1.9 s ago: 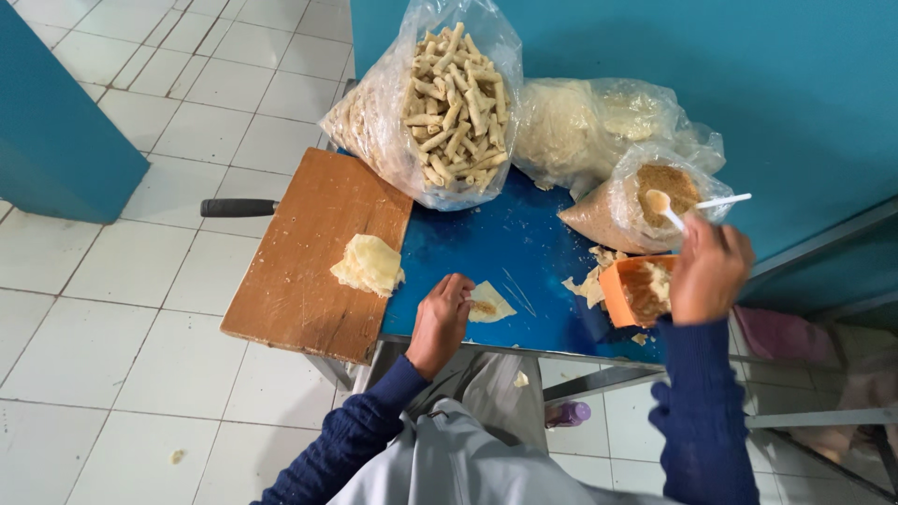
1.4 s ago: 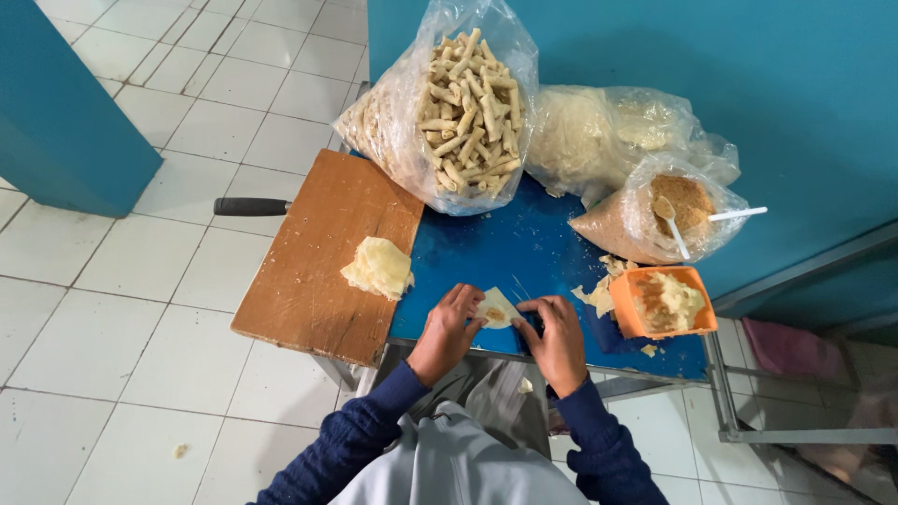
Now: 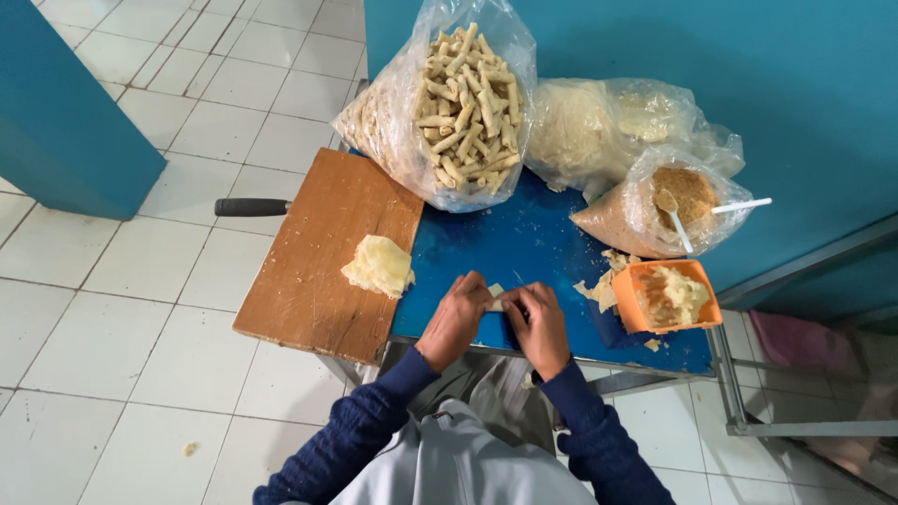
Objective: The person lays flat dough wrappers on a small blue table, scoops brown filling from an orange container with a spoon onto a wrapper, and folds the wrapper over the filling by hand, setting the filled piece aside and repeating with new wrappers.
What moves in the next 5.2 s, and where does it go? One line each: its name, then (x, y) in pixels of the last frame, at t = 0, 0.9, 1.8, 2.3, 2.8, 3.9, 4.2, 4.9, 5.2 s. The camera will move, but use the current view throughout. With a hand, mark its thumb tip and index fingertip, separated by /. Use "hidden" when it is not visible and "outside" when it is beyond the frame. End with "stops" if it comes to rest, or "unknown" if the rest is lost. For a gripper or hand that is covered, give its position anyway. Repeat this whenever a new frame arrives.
dough wrapper with filling: (495, 297) (497, 297) (492, 289) (512, 230) hidden hidden hidden hidden hidden
small stack of dough wrappers: hidden hidden hidden (390, 266) (391, 262) (490, 281) (486, 280) (485, 283) (474, 283)
thin dough wrapper: hidden hidden hidden hidden hidden hidden (532, 265) (533, 265) (525, 246)
left hand: (484, 307)/(486, 304) (486, 305)/(487, 299) (482, 295)/(487, 281) (376, 246)/(360, 248) (378, 250)/(368, 238) (482, 281)/(482, 275) (472, 273)/(474, 270) (486, 282)/(476, 266) (476, 281)/(468, 267)
right hand: (507, 299)/(506, 297) (500, 305)/(501, 299) (511, 303)/(500, 279) (522, 243)/(517, 229) (444, 249)/(431, 236) (507, 284)/(500, 286) (558, 259)/(551, 258) (562, 266)/(550, 259) (532, 258)/(532, 254)

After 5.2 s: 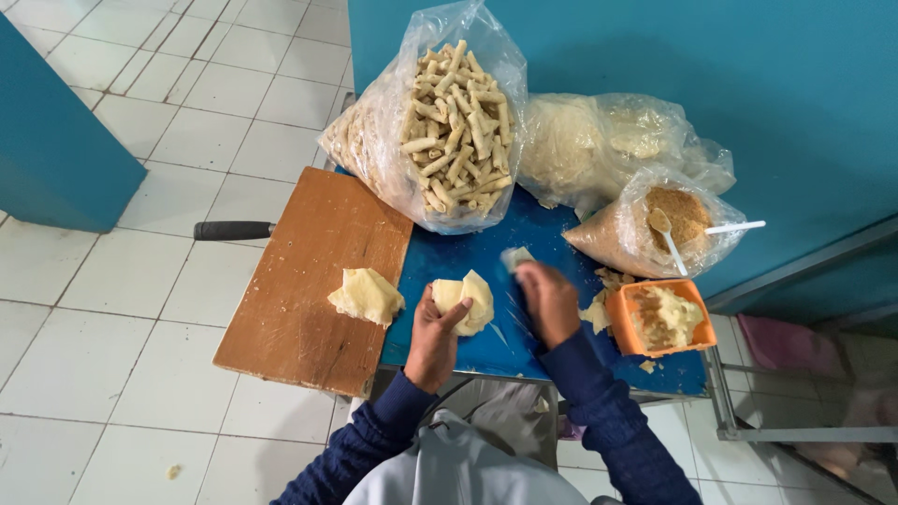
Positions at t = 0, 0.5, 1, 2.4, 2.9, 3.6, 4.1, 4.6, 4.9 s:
thin dough wrapper: hidden hidden (513, 301) (553, 252) (519, 268) stops
torn dough wrapper: hidden hidden hidden hidden hidden hidden (515, 302) (568, 296) (572, 310)
left hand: (468, 299)/(459, 285) (471, 300)/(471, 285) (457, 299)/(456, 281) (457, 306)/(454, 292) (462, 308)/(457, 288) (475, 303)/(472, 295) (459, 300)/(459, 296) (447, 300)/(447, 291) (458, 301)/(466, 292)
right hand: (524, 273)/(524, 268) (484, 328)/(492, 288) (526, 298)/(516, 287) (558, 254)/(560, 246) (524, 288)/(514, 266) (483, 310)/(493, 296) (536, 302)/(524, 293) (582, 297)/(582, 287) (588, 335)/(582, 299)

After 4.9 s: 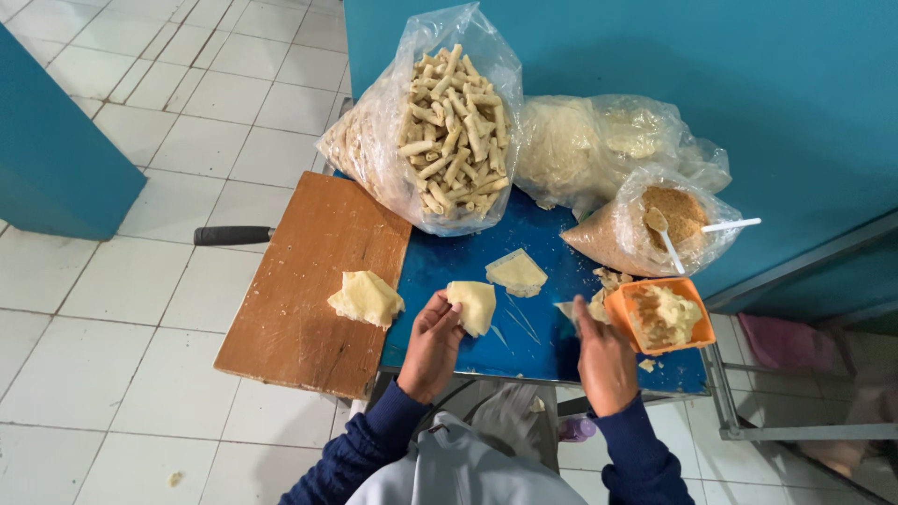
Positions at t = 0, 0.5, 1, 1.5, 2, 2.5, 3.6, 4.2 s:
thin dough wrapper: hidden hidden hidden (525, 294) (520, 275) (517, 273) hidden hidden
left hand: (457, 303)/(465, 293) (471, 307)/(480, 302) (486, 313)/(483, 306) (460, 305)/(462, 302) (460, 304)/(457, 302) (480, 308)/(474, 303) (446, 299)/(454, 303) (462, 300)/(472, 305)
right hand: (588, 336)/(581, 299) (492, 319)/(499, 305) (498, 321)/(494, 317) (549, 287)/(544, 281) (519, 294)/(518, 288) (503, 311)/(504, 296) (523, 288)/(517, 280) (502, 308)/(508, 289)

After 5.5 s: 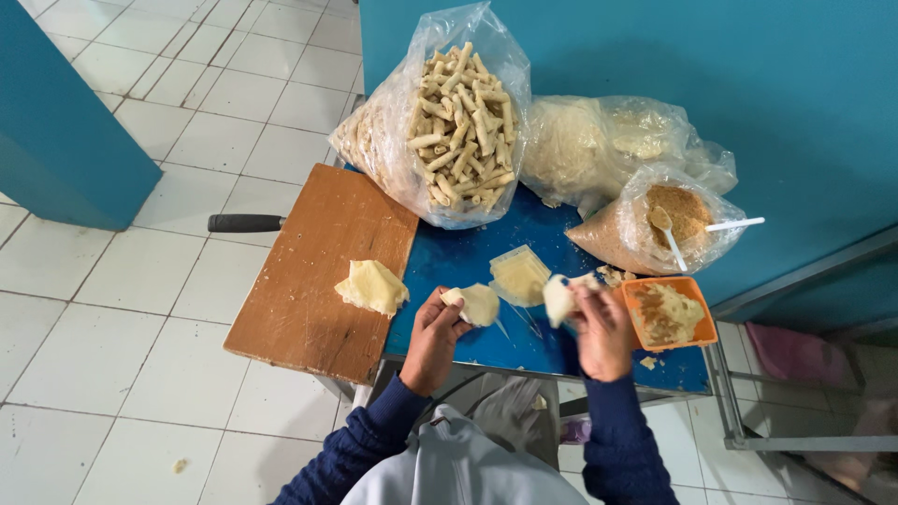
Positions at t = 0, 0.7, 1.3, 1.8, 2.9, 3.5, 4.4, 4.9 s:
torn dough wrapper: (563, 297) (588, 312) stops
thin dough wrapper: hidden hidden (561, 273) (522, 282) (520, 280) hidden hidden hidden
dough wrapper with filling: hidden hidden hidden (470, 315) (517, 298) (525, 300) stops
left hand: (458, 298)/(463, 301) (481, 304)/(480, 316) (465, 302)/(461, 316) (466, 304)/(465, 311) (504, 311)/(498, 279) (518, 327)/(516, 302) stops
right hand: (581, 290)/(573, 281) (501, 318)/(502, 315) (573, 266)/(569, 260) (524, 307)/(515, 295) (524, 301)/(542, 279) (622, 338)/(640, 313) (615, 326)/(647, 316) (624, 330)/(646, 326)

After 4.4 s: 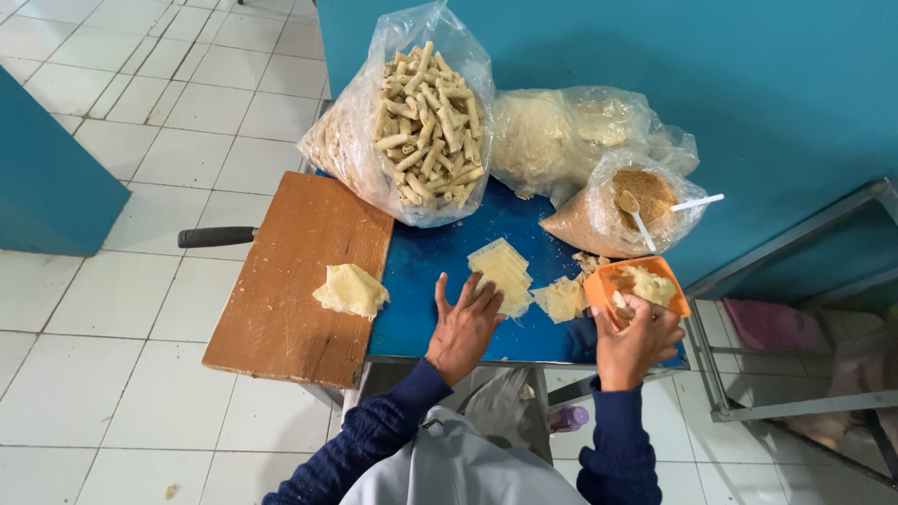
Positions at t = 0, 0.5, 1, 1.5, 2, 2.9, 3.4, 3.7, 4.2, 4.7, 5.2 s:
right hand: (596, 311)/(626, 299) (605, 315)/(626, 309) (532, 298)/(504, 275) (549, 294)/(519, 271) (536, 304)/(495, 277) (534, 277)/(491, 244) (545, 276)/(501, 252) (534, 259)/(491, 235) (527, 262)/(493, 235) (608, 238)/(601, 224) (655, 236)/(660, 221)

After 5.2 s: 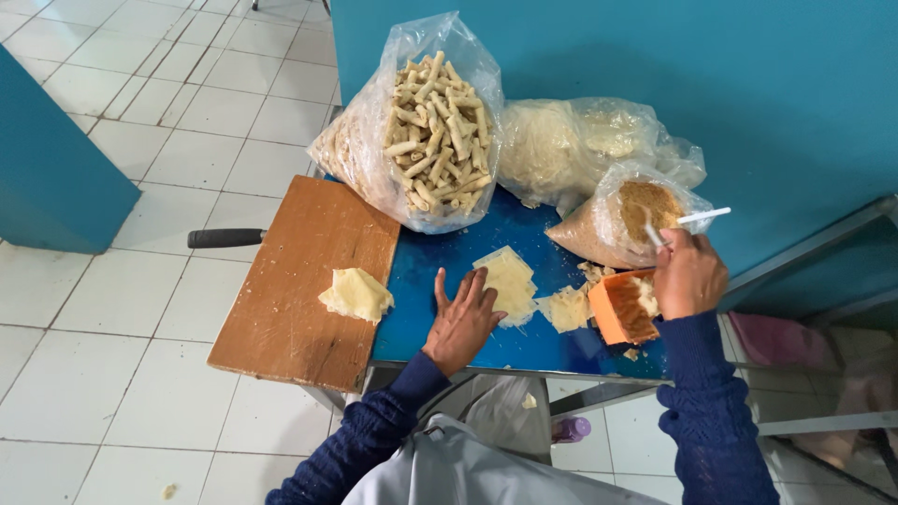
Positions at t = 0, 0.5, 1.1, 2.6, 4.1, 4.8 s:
white plastic spoon: (654, 236) (647, 240) (548, 295) (645, 235) stops
left hand: (503, 313)/(489, 298) (493, 308)/(490, 293) (484, 315)/(468, 298) (490, 310)/(494, 296) (495, 308)/(499, 301) (496, 292)/(496, 293)
right hand: (661, 248)/(667, 233) (662, 253)/(659, 240) (573, 313)/(563, 298) (617, 271)/(612, 248) (509, 309)/(510, 301) (508, 301)/(508, 295)

